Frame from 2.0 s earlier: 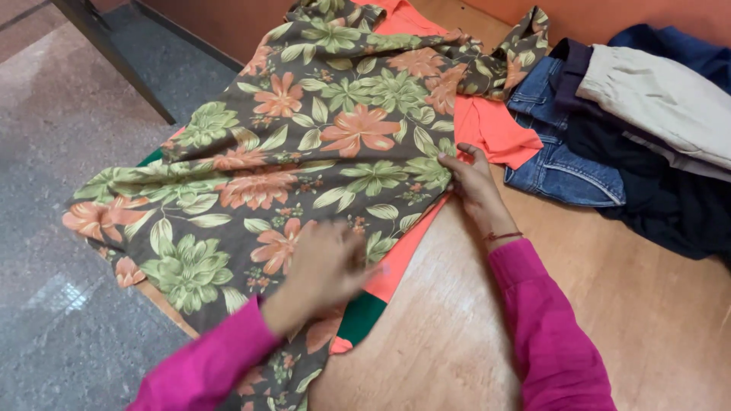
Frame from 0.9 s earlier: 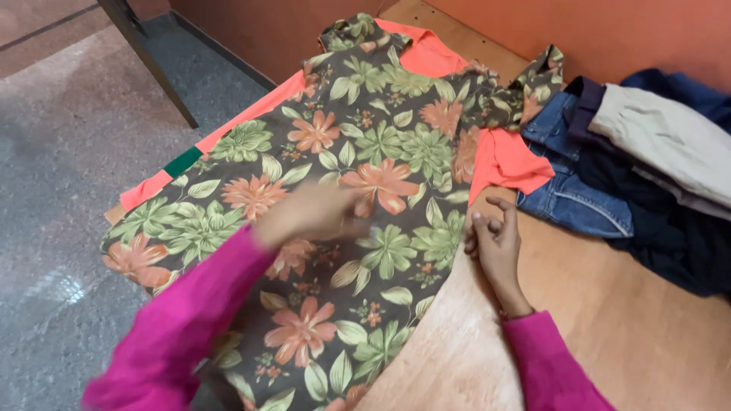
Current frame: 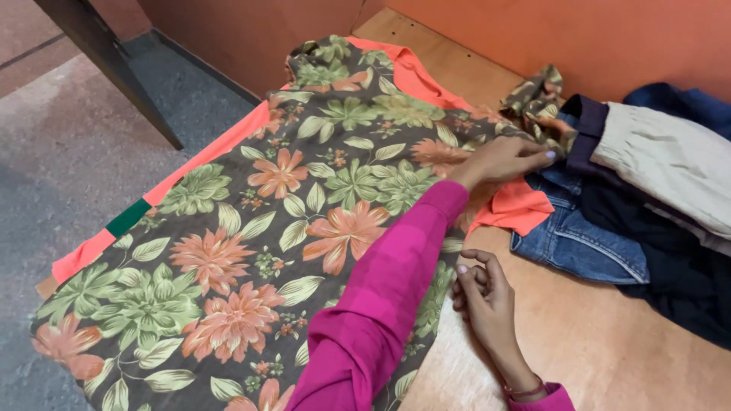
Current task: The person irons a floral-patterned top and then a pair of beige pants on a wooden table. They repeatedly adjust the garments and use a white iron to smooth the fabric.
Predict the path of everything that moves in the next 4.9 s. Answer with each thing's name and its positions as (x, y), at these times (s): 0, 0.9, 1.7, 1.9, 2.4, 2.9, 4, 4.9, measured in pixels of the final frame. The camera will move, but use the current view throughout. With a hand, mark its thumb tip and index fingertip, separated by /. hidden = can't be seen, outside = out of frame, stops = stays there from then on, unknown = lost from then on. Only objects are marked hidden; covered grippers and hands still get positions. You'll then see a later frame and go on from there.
floral-patterned top: (291, 234) (305, 235) (320, 232) (328, 230) (293, 224) (292, 218) (290, 234) (285, 207)
left hand: (533, 147)/(530, 141) (304, 81)/(299, 81) (365, 125)/(351, 98) (387, 116)/(379, 83) (419, 70)/(393, 55) (466, 115)/(468, 103) (409, 253)/(413, 212) (494, 310)/(475, 262)
right hand: (461, 271)/(461, 257) (462, 273)/(460, 264) (457, 274)/(453, 268) (456, 273)/(452, 266) (455, 271)/(452, 264) (452, 271)/(448, 265) (419, 312)/(425, 283) outside

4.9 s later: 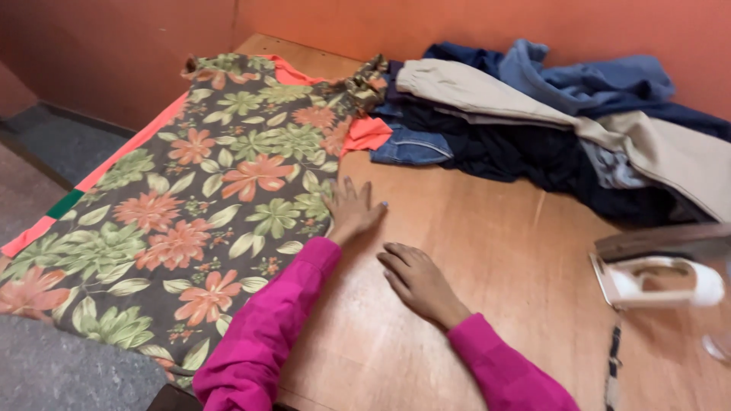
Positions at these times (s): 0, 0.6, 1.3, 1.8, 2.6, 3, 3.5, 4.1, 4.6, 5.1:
beige pants: (571, 123) (571, 123) (571, 123) (564, 120) (578, 91) (548, 128) (540, 133) (534, 143) (542, 147) (450, 107)
left hand: (385, 206)/(367, 184) (440, 238)/(434, 211) (445, 227)/(447, 218) (443, 225)/(442, 225) (442, 221)/(442, 217) (453, 183)/(456, 153) (471, 155)/(468, 124) (465, 166)/(464, 138) (464, 175)/(466, 148) (458, 179)/(462, 153)
right hand: (389, 274)/(384, 256) (451, 271)/(450, 256) (493, 169)/(501, 153) (485, 111)/(489, 114) (552, 62)/(554, 72) (466, 142)/(478, 109) (469, 95)/(455, 92) (537, 147)/(580, 146) (575, 132)/(575, 131) (389, 148)/(381, 143)

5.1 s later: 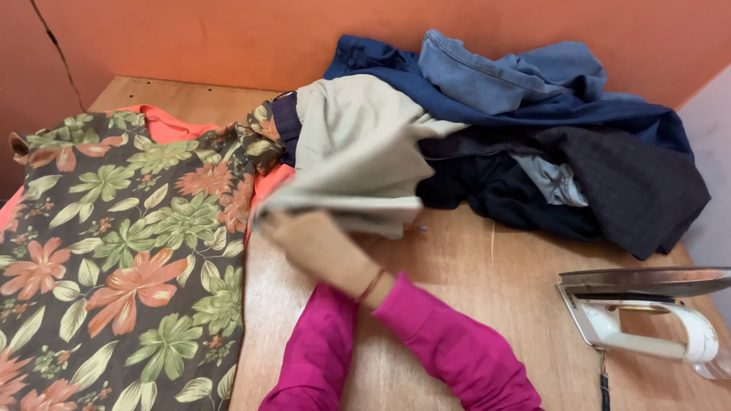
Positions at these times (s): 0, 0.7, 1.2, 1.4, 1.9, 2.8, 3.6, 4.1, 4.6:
beige pants: (360, 154) (362, 166) (338, 133) (351, 134) (379, 163) (386, 166) (387, 163) (412, 135) (475, 138)
left hand: (394, 218)/(392, 188) (424, 193)/(418, 152) (399, 133)/(400, 121) (397, 121)/(400, 106) (431, 206)/(419, 188) (376, 173)/(340, 126) (353, 191)/(355, 175) (345, 174)/(333, 143) (356, 175)/(355, 171)
right hand: (292, 224)/(281, 218) (496, 109)/(491, 86) (475, 134)/(485, 107) (489, 118)/(492, 83) (507, 87)/(509, 53) (426, 74)/(413, 79) (376, 68)/(393, 60) (479, 3)/outside outside

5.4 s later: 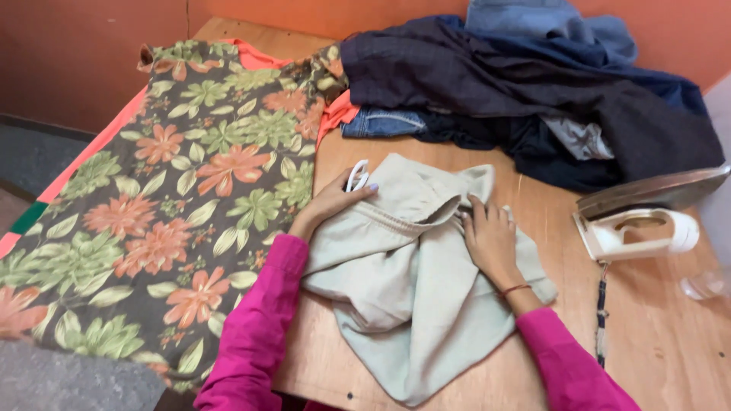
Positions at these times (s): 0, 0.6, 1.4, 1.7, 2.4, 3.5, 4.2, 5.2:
beige pants: (417, 268) (428, 283) (434, 258) (432, 263) (431, 224) (420, 270) (435, 238) (443, 242)
left hand: (373, 189)/(365, 170) (399, 272)/(396, 225) (329, 214)/(309, 209) (332, 224)/(326, 197) (271, 138)/(247, 115) (311, 221)/(311, 214) (296, 162)/(288, 160) (288, 143)/(291, 128)
right hand: (465, 217)/(473, 196) (467, 241)/(478, 217) (532, 228)/(542, 215) (496, 272)/(521, 233) (578, 333)/(571, 295) (459, 218)/(471, 181) (584, 177)/(601, 136) (499, 293)/(524, 260)

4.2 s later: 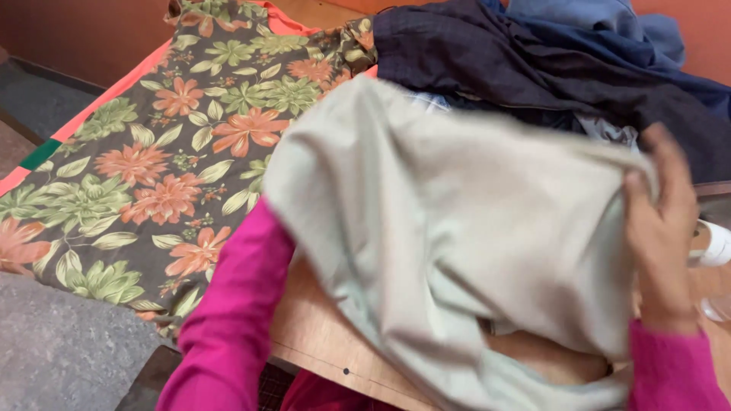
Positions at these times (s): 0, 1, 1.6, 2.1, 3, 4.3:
beige pants: (451, 228) (459, 233) (441, 238) (433, 220) (447, 256) (438, 287)
white iron: (710, 228) (710, 228) (710, 228) (710, 228) (710, 228) outside
left hand: (317, 134)/(308, 132) (313, 113)/(318, 98) (336, 224)/(324, 215) (338, 91)/(333, 77) (382, 294)/(388, 292) (535, 193)/(525, 181)
right hand: (623, 182)/(648, 140) (509, 292)/(539, 262) (451, 190)/(460, 165) (506, 243)/(529, 223) (515, 292)/(529, 258) (714, 306)/outside

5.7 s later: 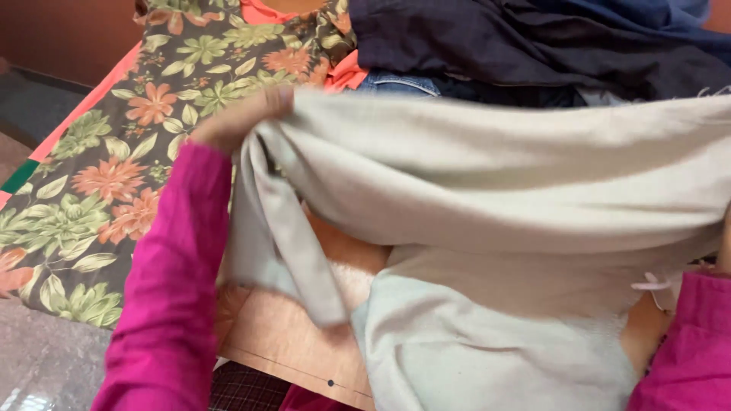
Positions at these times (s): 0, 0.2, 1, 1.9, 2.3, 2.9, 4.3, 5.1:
beige pants: (480, 228) (487, 227) (479, 238) (485, 232) (454, 238) (437, 234) stops
white iron: hidden hidden (641, 273) (641, 273) (641, 273) (641, 273) outside (572, 204)
left hand: (301, 101)/(311, 103) (308, 71)/(293, 36) (257, 133)/(247, 120) (309, 162)/(309, 154) (226, 192)/(230, 184) (400, 184)/(396, 145) (499, 261)/(511, 227) (503, 263)/(501, 216)

